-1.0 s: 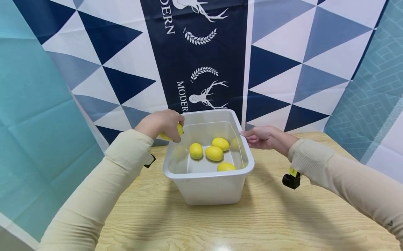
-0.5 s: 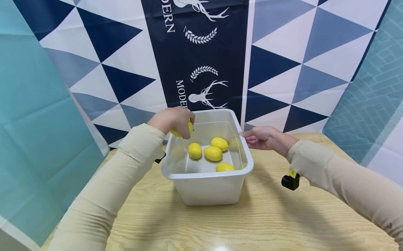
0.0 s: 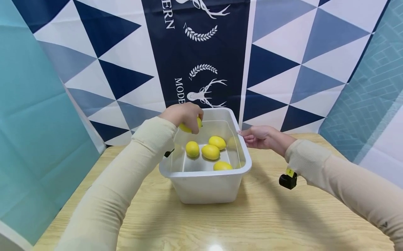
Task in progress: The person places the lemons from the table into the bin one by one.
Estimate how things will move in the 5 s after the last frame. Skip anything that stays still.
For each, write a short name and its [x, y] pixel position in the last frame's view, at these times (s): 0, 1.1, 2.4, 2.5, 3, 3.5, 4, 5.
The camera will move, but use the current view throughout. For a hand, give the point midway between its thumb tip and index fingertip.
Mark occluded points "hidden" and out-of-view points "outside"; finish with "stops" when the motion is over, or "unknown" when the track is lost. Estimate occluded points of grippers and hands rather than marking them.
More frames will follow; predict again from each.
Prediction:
yellow lemon: [190, 125] [209, 167] stops
left hand: [203, 128] [177, 128] [136, 160] [135, 162] [131, 166] [131, 168] [133, 171] [141, 174]

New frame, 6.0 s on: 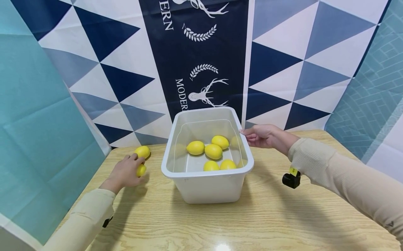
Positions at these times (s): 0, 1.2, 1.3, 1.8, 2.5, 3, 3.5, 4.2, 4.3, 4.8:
yellow lemon: [138, 170] [144, 163] [143, 163] [142, 160] [144, 155] [148, 152] [155, 145] [173, 136] [175, 134] [182, 122]
left hand: [150, 171] [154, 166] [154, 166] [152, 164] [155, 158] [159, 154] [165, 147] [183, 140] [184, 138] [192, 126]

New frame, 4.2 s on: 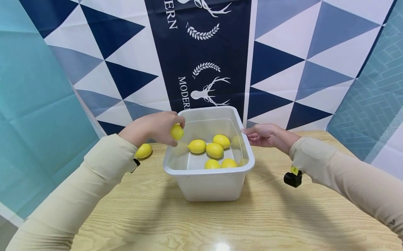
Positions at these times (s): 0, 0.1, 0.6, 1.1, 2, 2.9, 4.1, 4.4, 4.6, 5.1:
yellow lemon: [176, 132] [177, 130] [184, 119] [192, 110] [200, 158] stops
left hand: [185, 137] [186, 135] [194, 123] [202, 112] [204, 115] [164, 125] [154, 146] stops

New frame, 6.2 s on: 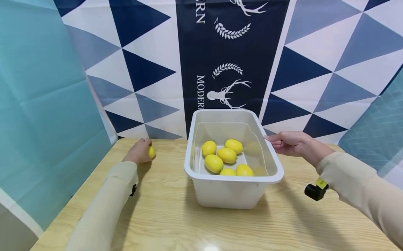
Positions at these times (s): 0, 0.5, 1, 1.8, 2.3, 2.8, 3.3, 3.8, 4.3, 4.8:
yellow lemon: [149, 152] [149, 153] [154, 157] [155, 163] [160, 169] [160, 174] [163, 182] [162, 179] [161, 174] [161, 164]
left hand: [158, 152] [159, 154] [164, 157] [164, 165] [168, 172] [168, 176] [170, 184] [170, 182] [169, 179] [169, 169]

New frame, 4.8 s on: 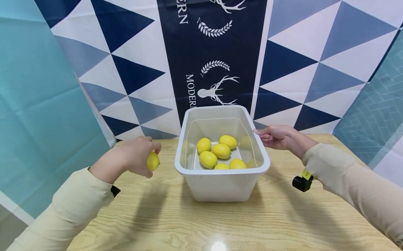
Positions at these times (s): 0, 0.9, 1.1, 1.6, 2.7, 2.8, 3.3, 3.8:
yellow lemon: [151, 161] [159, 147] [164, 144] [177, 139] [213, 139] [215, 139] [220, 144] [221, 164]
left hand: [159, 166] [171, 150] [175, 148] [192, 143] [225, 142] [228, 142] [234, 144] [221, 133]

